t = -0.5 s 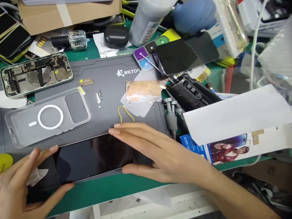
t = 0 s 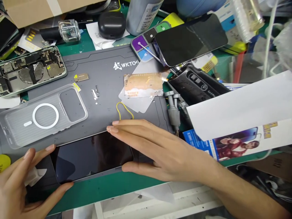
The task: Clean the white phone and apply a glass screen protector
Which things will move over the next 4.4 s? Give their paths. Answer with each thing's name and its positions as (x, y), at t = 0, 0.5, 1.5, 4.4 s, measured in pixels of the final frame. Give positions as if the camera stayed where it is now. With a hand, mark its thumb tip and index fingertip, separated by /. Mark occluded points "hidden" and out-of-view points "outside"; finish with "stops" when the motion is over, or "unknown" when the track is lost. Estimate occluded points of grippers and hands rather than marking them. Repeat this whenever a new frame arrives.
right hand: (123, 164)/(111, 132) (122, 164)/(110, 133) (122, 161)/(107, 136) (123, 184)/(110, 130)

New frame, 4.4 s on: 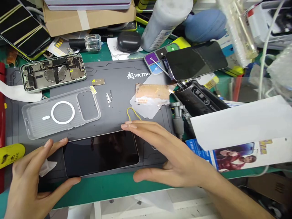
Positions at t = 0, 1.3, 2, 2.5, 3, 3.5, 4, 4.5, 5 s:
left hand: (71, 168)/(44, 140) (80, 176)/(54, 149) (79, 183)/(49, 151) (73, 172)/(48, 146) (73, 170)/(46, 145) (76, 178)/(49, 149) (76, 182)/(49, 148) (79, 179)/(49, 149) (83, 174)/(47, 152)
right hand: (132, 180)/(126, 129) (140, 158)/(126, 142) (138, 158)/(121, 144) unknown

